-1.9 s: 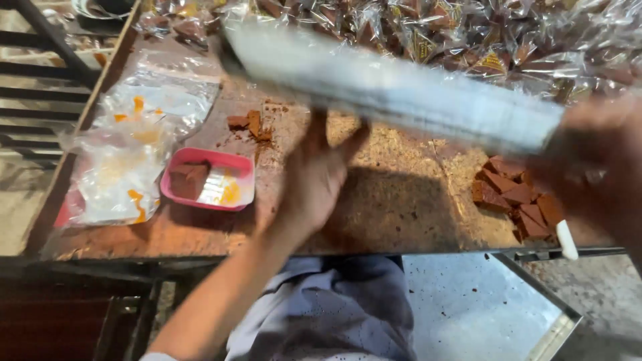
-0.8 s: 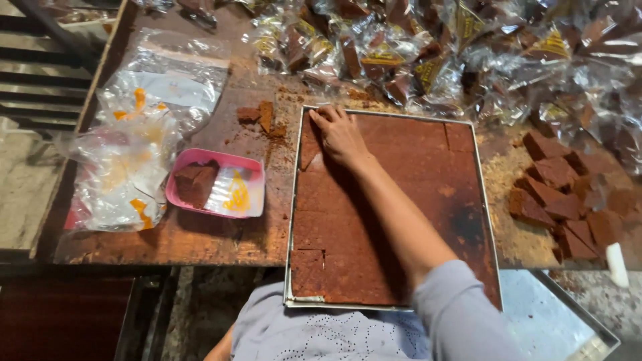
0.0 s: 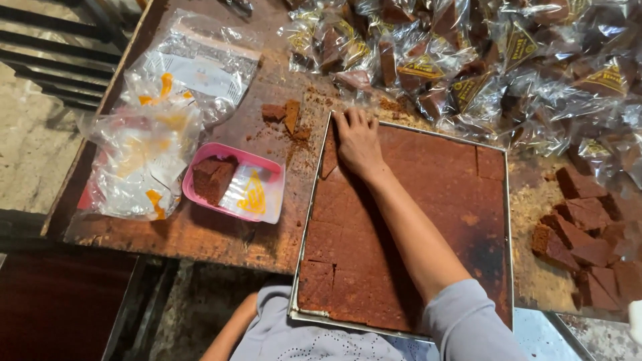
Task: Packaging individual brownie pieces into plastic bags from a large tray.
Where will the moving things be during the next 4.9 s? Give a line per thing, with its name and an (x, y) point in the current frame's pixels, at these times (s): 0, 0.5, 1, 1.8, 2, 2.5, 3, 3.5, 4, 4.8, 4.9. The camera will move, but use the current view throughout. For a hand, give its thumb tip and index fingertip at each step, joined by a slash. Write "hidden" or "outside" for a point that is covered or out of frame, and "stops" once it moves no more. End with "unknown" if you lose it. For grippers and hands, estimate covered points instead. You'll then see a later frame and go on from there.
triangular brownie piece: (343, 124) (341, 123) (371, 167) (355, 226) (361, 222) (383, 232) hidden hidden hidden hidden hidden
clear printed plastic bag: (252, 193) (252, 193) (263, 183) (298, 189) (335, 205) (382, 220) hidden hidden hidden hidden hidden
triangular brownie piece: hidden hidden (351, 140) (351, 140) (351, 140) (351, 140) (357, 143) (378, 197) (405, 191) hidden hidden
triangular brownie piece: hidden hidden hidden hidden hidden hidden hidden (366, 134) (366, 134) (368, 138) (382, 132)
clear printed plastic bag: hidden hidden hidden (251, 194) (251, 194) (251, 194) (255, 187) (259, 188) (260, 187) stops
left hand: (277, 298)/(280, 305) (285, 261)/(276, 268) (279, 195)/(273, 188) (305, 225)/(322, 177) (330, 242)/(347, 189) (317, 204)/(322, 189) (275, 201)/(267, 193) (267, 207)/(279, 197) (267, 211)/(286, 192) (277, 209)/(280, 193) (276, 209)/(279, 195)
right hand: (345, 131)/(335, 116) (343, 142)/(340, 117) (385, 151)/(383, 147) (367, 242)/(359, 207) (364, 235)/(374, 218) (391, 220)/(387, 221) (359, 140)/(353, 131) (394, 186)/(388, 179) (398, 204)/(407, 181) (368, 143)/(363, 130) (381, 149)/(376, 122)

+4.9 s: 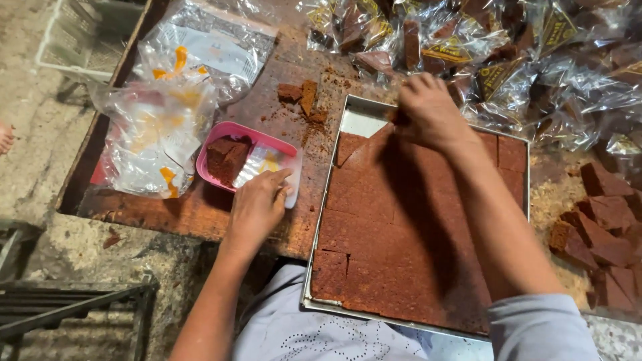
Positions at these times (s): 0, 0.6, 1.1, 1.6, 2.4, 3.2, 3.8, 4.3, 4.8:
triangular brownie piece: (401, 118) (368, 203) (415, 108) hidden hidden hidden hidden hidden hidden
clear printed plastic bag: (271, 165) (329, 170) (413, 111) hidden hidden hidden hidden hidden hidden
triangular brownie piece: (347, 146) (347, 146) (347, 146) (362, 142) (376, 196) hidden hidden hidden hidden
clear printed plastic bag: hidden (268, 179) (268, 179) (272, 175) (331, 191) hidden hidden hidden hidden
triangular brownie piece: hidden hidden hidden hidden (368, 159) (366, 162) (378, 203) (414, 181) hidden
clear printed plastic bag: hidden hidden hidden hidden (265, 182) (268, 174) (348, 192) (417, 186) hidden
triangular brownie piece: hidden hidden hidden hidden hidden (339, 184) (339, 184) (339, 184) (357, 181)
left hand: (288, 193)/(292, 179) (331, 204)/(347, 157) (345, 202)/(357, 170) (289, 187)/(283, 180) (338, 223)/(363, 182) (291, 186)/(286, 184) (347, 232)/(370, 174) (330, 190)/(341, 169) (292, 188)/(290, 182)
right hand: (398, 136)/(395, 108) (390, 224)/(380, 191) (415, 128)/(422, 120) (368, 157)/(377, 140) (365, 201)/(384, 172) (360, 173)/(362, 161) (372, 221)/(394, 208) (422, 206)/(420, 180) (360, 195)/(369, 175)

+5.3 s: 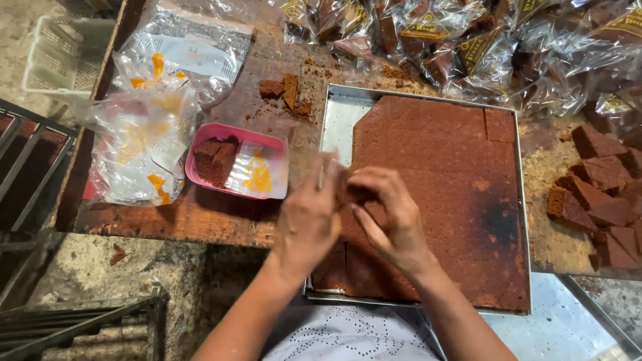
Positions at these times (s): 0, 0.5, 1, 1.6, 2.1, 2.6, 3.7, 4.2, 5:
triangular brownie piece: (381, 113) (381, 113) (377, 117) (415, 108) (399, 176) (377, 214) hidden hidden hidden
clear printed plastic bag: (257, 170) (257, 170) (249, 164) (249, 169) (249, 172) (310, 170) hidden hidden hidden
triangular brownie piece: hidden hidden hidden (427, 116) (410, 178) (402, 174) stops
triangular brownie piece: hidden hidden hidden (368, 142) (368, 142) (368, 142) (362, 145) (410, 161) (370, 169)
clear printed plastic bag: hidden hidden hidden hidden hidden (258, 172) (258, 163) (303, 149) (364, 173)
left hand: (322, 204)/(336, 153) (290, 180)/(282, 141) (271, 185)/(282, 175) (280, 186)/(282, 178) (278, 187)/(279, 178) (327, 212)/(340, 157) (285, 179)/(275, 174) (321, 194)/(331, 160) (366, 220)/(388, 170)
right hand: (354, 206)/(356, 178) (403, 86)/(392, 68) (377, 123)/(370, 114) (426, 131)/(414, 95) (419, 169)/(419, 171) (387, 221)/(392, 195) (375, 147)/(378, 130) (407, 173)/(427, 157) (374, 206)/(379, 200)

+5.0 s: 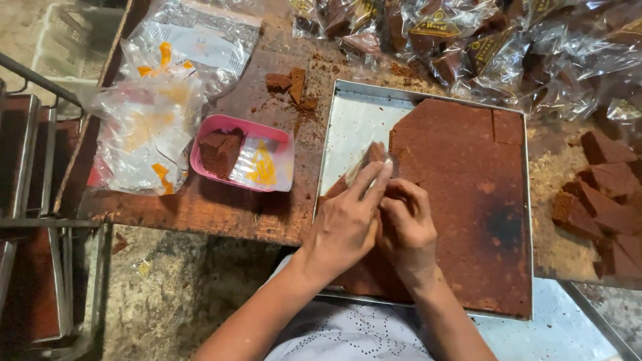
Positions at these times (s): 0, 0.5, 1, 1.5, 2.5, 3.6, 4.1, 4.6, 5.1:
triangular brownie piece: (407, 172) (407, 172) (394, 167) (371, 209) hidden hidden hidden hidden hidden
clear printed plastic bag: (261, 162) (261, 162) (269, 157) (310, 153) hidden hidden hidden hidden hidden
clear printed plastic bag: hidden hidden hidden (262, 162) (262, 156) (480, 14) hidden hidden hidden
left hand: (369, 216)/(393, 167) (302, 171)/(296, 143) (279, 180)/(291, 172) (320, 197)/(336, 162) (292, 172)/(287, 168) (256, 168)/(260, 137) (86, 234)/(47, 219) (84, 238)/(60, 221) (282, 167)/(278, 150)
right hand: (377, 203)/(383, 197) (474, 104)/(496, 70) (385, 179)/(386, 151) (389, 225)/(386, 193) (408, 188)/(409, 168) (486, 120)/(495, 79) (356, 190)/(353, 156) (355, 191)/(353, 157) (368, 190)/(371, 167)

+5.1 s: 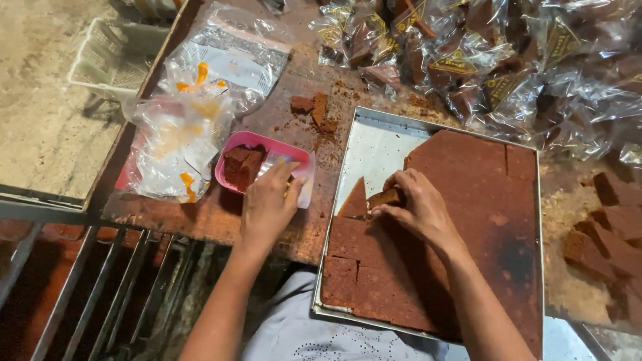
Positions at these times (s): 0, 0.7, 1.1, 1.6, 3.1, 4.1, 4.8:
triangular brownie piece: (384, 199) (417, 200) (378, 229) (392, 216) hidden hidden hidden
clear printed plastic bag: (287, 174) (284, 177) (330, 188) (376, 199) hidden hidden hidden
triangular brownie piece: (354, 203) (354, 203) (354, 203) hidden (396, 220) hidden hidden
clear printed plastic bag: hidden hidden (283, 179) (283, 179) (382, 210) hidden hidden
triangular brownie piece: hidden (392, 209) (392, 209) hidden hidden (380, 220) (405, 210)
clear printed plastic bag: hidden hidden hidden hidden (289, 179) (329, 182) (415, 204)
left hand: (301, 184)/(299, 168) (290, 199)/(304, 185) (342, 237)/(362, 186) (395, 254)/(425, 223) (389, 245)/(417, 215) (331, 213)/(349, 172) (348, 199)/(363, 169)
right hand: (381, 212)/(385, 191) (411, 213)/(417, 190) (376, 250)/(384, 219) (409, 230)/(384, 214) (391, 255)/(391, 237) (397, 231)/(398, 208) (427, 214)/(419, 198)

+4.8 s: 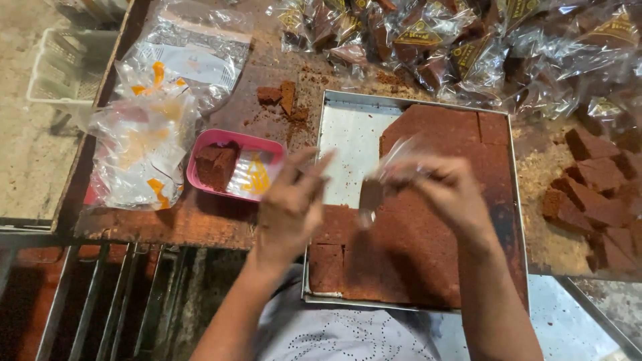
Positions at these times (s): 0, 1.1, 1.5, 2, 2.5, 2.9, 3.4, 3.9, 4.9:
triangular brownie piece: (335, 223) (375, 184) (359, 189) hidden hidden hidden hidden hidden hidden
clear printed plastic bag: (253, 174) (296, 150) (357, 187) hidden hidden hidden hidden hidden hidden
triangular brownie piece: hidden (325, 227) (325, 227) (314, 223) (345, 201) (326, 172) (360, 202) hidden hidden
clear printed plastic bag: hidden (255, 173) (255, 173) (256, 165) (259, 167) (335, 179) (370, 187) hidden hidden
triangular brownie piece: hidden (323, 259) (323, 259) (323, 259) (323, 259) (323, 259) (323, 259) (321, 259) (335, 218)
clear printed plastic bag: hidden hidden hidden hidden hidden (248, 174) (248, 174) (256, 166) (297, 178)
left hand: (321, 186)/(332, 154) (314, 201)/(320, 160) (374, 235)/(391, 200) (278, 181)/(279, 163) (279, 187)/(291, 172) (341, 222)/(355, 162) (315, 189)/(319, 177) (265, 176)/(267, 162) (305, 208)/(310, 182)
right hand: (401, 192)/(392, 177) (396, 192)/(380, 173) (376, 200)/(378, 181) (321, 238)/(326, 215) (356, 207)/(353, 188) (351, 209)/(352, 193) (388, 199)/(379, 189) (313, 274)/(326, 256) (341, 233)/(343, 206)

